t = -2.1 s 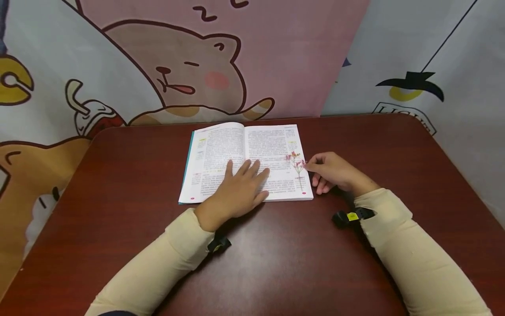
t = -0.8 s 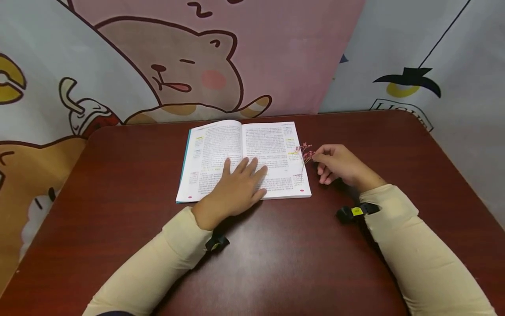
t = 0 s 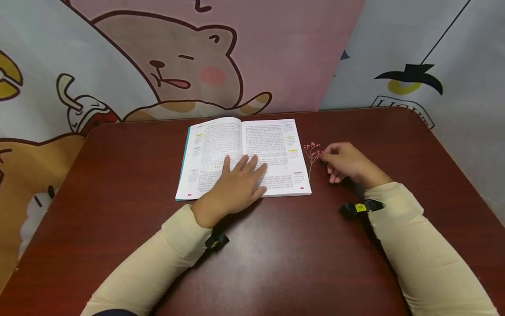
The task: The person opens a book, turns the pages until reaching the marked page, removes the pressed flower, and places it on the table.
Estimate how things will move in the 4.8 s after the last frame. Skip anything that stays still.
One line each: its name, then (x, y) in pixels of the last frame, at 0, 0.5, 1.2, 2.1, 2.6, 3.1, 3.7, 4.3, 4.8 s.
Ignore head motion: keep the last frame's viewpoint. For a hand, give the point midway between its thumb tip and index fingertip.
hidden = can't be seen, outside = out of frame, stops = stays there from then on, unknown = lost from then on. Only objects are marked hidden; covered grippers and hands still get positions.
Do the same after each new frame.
right hand: (327, 159) (327, 159) (326, 159) (312, 171) stops

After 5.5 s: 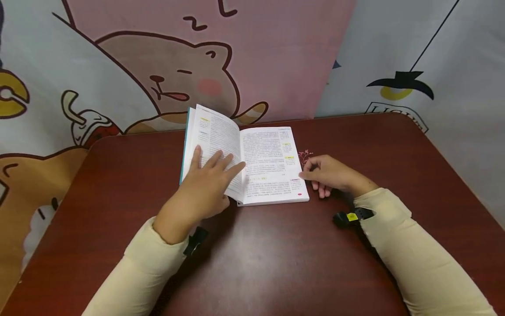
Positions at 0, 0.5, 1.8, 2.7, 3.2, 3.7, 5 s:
paperback book with teal and white cover: (241, 163) (243, 163) (252, 162) (260, 161) (264, 161) (267, 161) (272, 161)
left hand: (239, 178) (237, 176) (250, 180) (261, 153) (259, 152) (266, 163) (271, 189)

